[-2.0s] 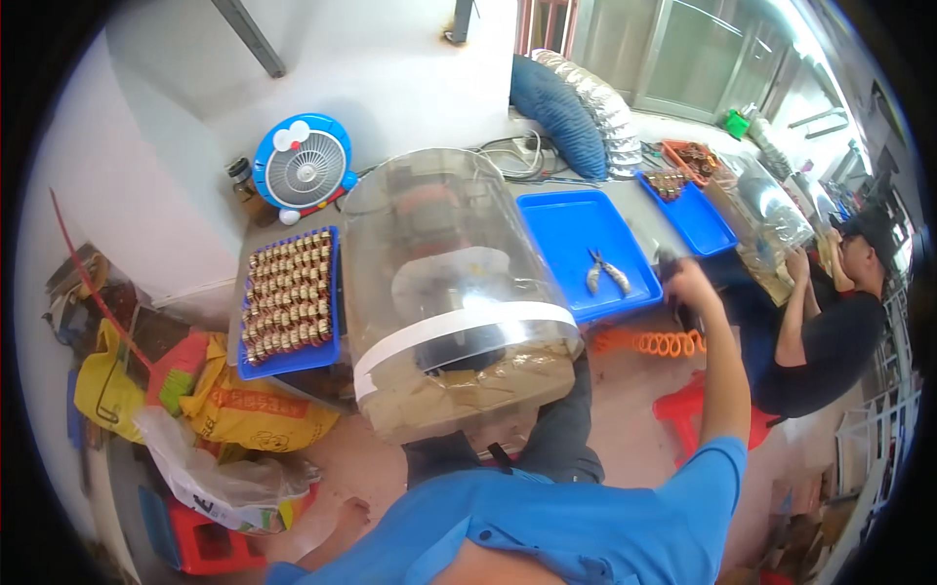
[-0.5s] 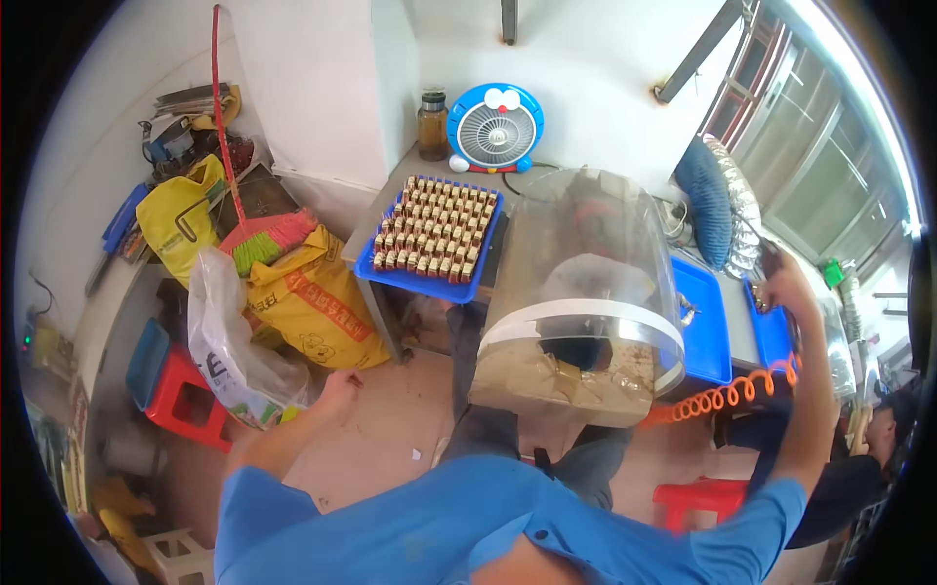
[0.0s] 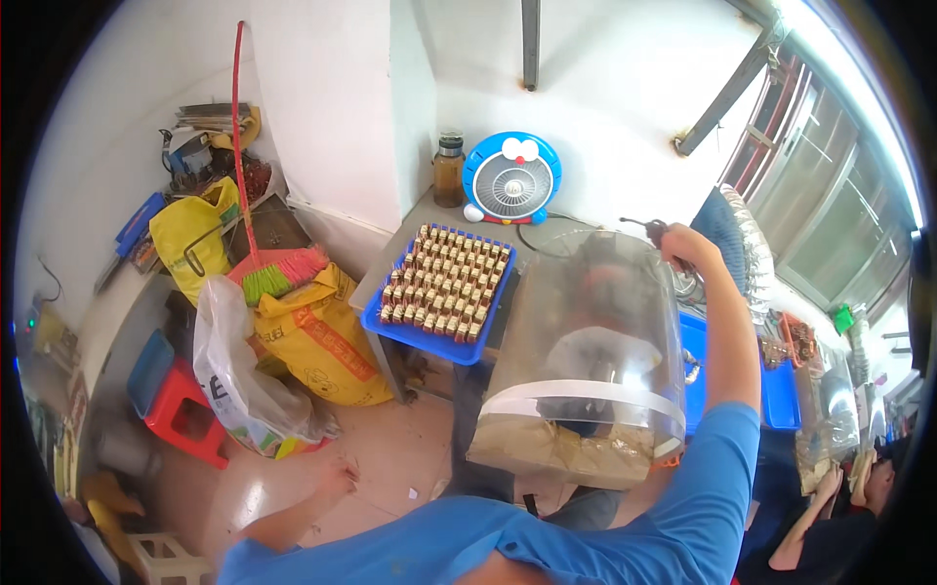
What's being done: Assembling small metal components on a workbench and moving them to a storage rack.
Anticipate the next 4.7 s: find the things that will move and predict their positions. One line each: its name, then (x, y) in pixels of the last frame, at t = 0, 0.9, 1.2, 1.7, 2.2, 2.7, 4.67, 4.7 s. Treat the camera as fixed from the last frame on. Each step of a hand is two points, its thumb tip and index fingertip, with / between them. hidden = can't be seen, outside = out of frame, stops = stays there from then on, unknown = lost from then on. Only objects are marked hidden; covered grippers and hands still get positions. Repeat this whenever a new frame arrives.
air blow gun with orange coiled hose: (662, 235) (624, 314) (497, 317) (450, 279) (448, 285) (492, 308) (519, 278) (514, 285)
left hand: (351, 482)/(359, 474) (387, 351)/(399, 342) (436, 313)/(446, 295) stops
right hand: (677, 262)/(678, 264) (646, 343)/(618, 297) (534, 315)/(514, 305) (476, 288)/(477, 290) (498, 288)/(498, 291) (524, 308)/(516, 305) (534, 307)/(522, 304) (525, 309)/(513, 306)

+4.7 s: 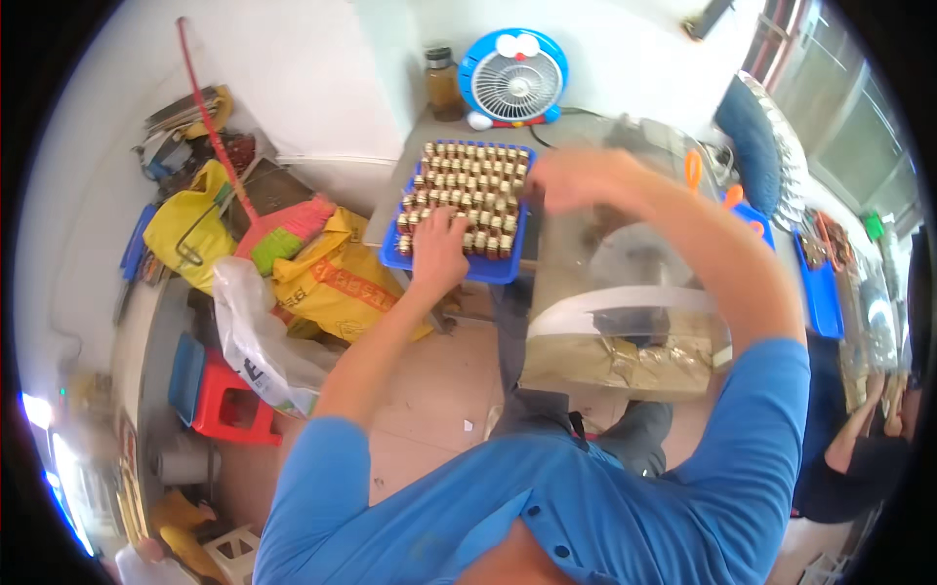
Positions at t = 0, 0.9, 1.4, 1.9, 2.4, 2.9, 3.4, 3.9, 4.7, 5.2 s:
air blow gun with orange coiled hose: (533, 190) (516, 137) (541, 195) (775, 245) (818, 375) (805, 268) stops
empty blue plastic tray: (754, 224) (754, 224) (754, 224) (754, 224) (754, 224) (754, 224) (754, 224) (754, 224) (754, 224) (758, 251)
left hand: (452, 246)/(460, 226) (458, 242)/(467, 222) (455, 241)/(463, 221) (449, 242)/(456, 221) (436, 238)/(447, 218) (430, 243)/(439, 225) (434, 240)/(439, 224) (429, 245)/(440, 227) (434, 248)/(448, 227) (429, 253)/(449, 230)
right hand: (550, 215)/(535, 214) (533, 157)/(536, 161) (575, 203)/(555, 203) (760, 276)/(747, 215) (805, 387)/(816, 363) (807, 280)/(819, 271) (793, 293)/(805, 278) (734, 257)/(732, 247) (736, 276)/(735, 262) (754, 317)/(759, 304)

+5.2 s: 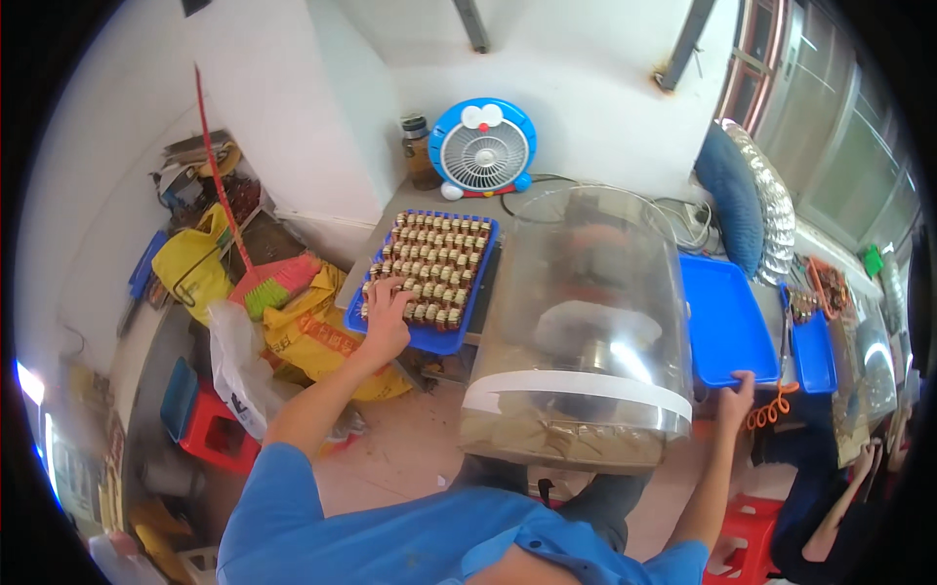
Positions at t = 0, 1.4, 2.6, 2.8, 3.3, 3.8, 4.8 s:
empty blue plastic tray: (725, 322) (617, 182) stops
left hand: (395, 315)/(413, 296) (405, 400)/(413, 386) (532, 239)/(538, 239) (525, 218)/(530, 216) (457, 238)/(471, 242) (664, 318)/(692, 336) (670, 325)/(658, 308)
right hand: (732, 386)/(738, 373) (704, 362)/(702, 333) (689, 356)/(684, 325) (690, 357)/(684, 325) (686, 349)/(688, 324) (693, 336)/(697, 318) (762, 380)/(764, 379)

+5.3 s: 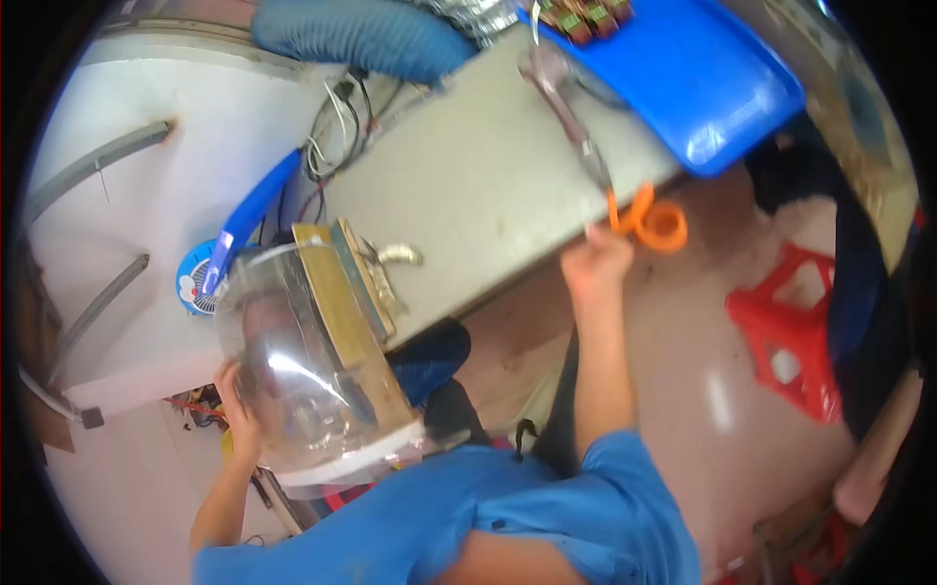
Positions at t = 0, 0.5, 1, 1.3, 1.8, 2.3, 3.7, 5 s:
blue tray of small metal components: (277, 377) (277, 377) (277, 377) (277, 377) (277, 377) (277, 377) (277, 377) (297, 442)
left hand: (253, 388)/(238, 360) (263, 401)/(258, 372) (272, 392)/(265, 373) (273, 384)/(269, 375) (280, 400)/(265, 390) outside (361, 452)/(356, 437) (339, 477)/(336, 465)
right hand: (589, 227)/(618, 178) (612, 227)/(618, 193) (631, 199)/(615, 161) (526, 303)/(516, 281) (286, 355)/(261, 348) (281, 339)/(265, 331) (247, 332)/(245, 328) (286, 394)/(288, 384)

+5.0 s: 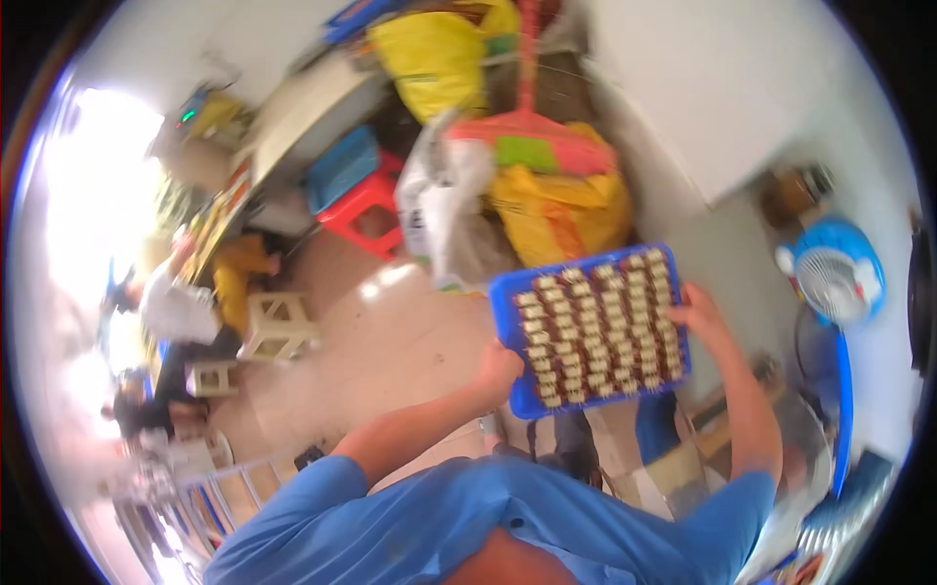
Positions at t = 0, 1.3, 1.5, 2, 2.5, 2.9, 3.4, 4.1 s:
blue tray of small metal components: (593, 331) (313, 398) (291, 362) (287, 389) (262, 411) (257, 418) (252, 410) (234, 409)
left hand: (517, 366)/(525, 343) (289, 424)/(289, 415) (276, 414)/(276, 403) (267, 411)/(269, 397) (249, 440)/(251, 436) (256, 451)/(255, 446) (259, 444)/(260, 440) (224, 433)/(227, 430)
right hand: (668, 312)/(672, 299) (335, 361)/(336, 356) (314, 346)/(314, 340) (290, 359)/(292, 355) (258, 384)/(259, 381) (240, 384)/(240, 379) (223, 385)/(221, 381) (224, 372)/(224, 368)

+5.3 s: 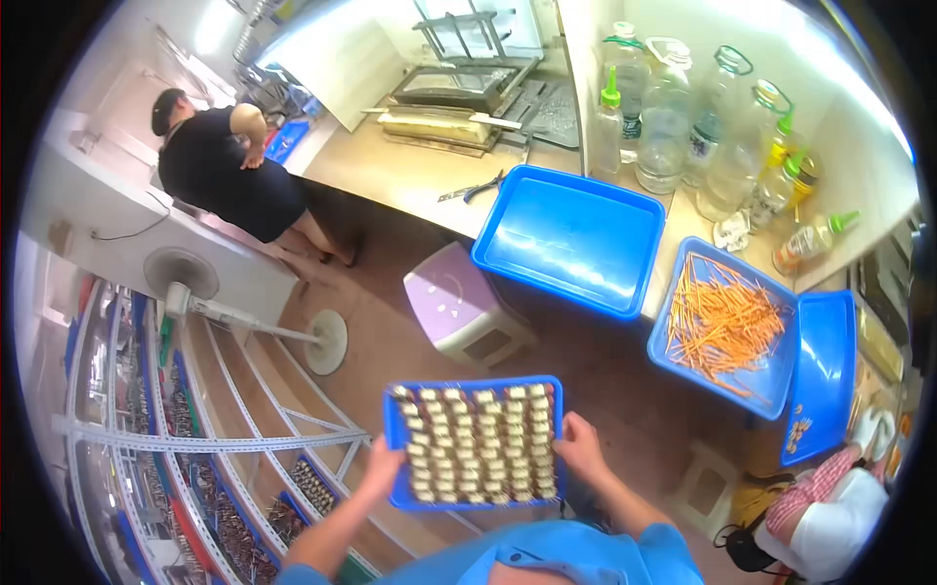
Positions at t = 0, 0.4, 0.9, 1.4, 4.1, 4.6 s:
blue tray of small metal components: (476, 443) (509, 253) (536, 228) (545, 226) stops
small thin orange stick: hidden hidden hidden hidden (608, 403) (492, 431)
left hand: (408, 453)/(411, 433) (427, 264)/(435, 253) (438, 204)/(449, 200) (463, 185)/(465, 171) unknown
right hand: (558, 443)/(568, 440) (591, 268)/(602, 263) (595, 246)/(612, 232) (585, 412)/(596, 404) (600, 407)/(613, 406) (485, 431)/(485, 436)

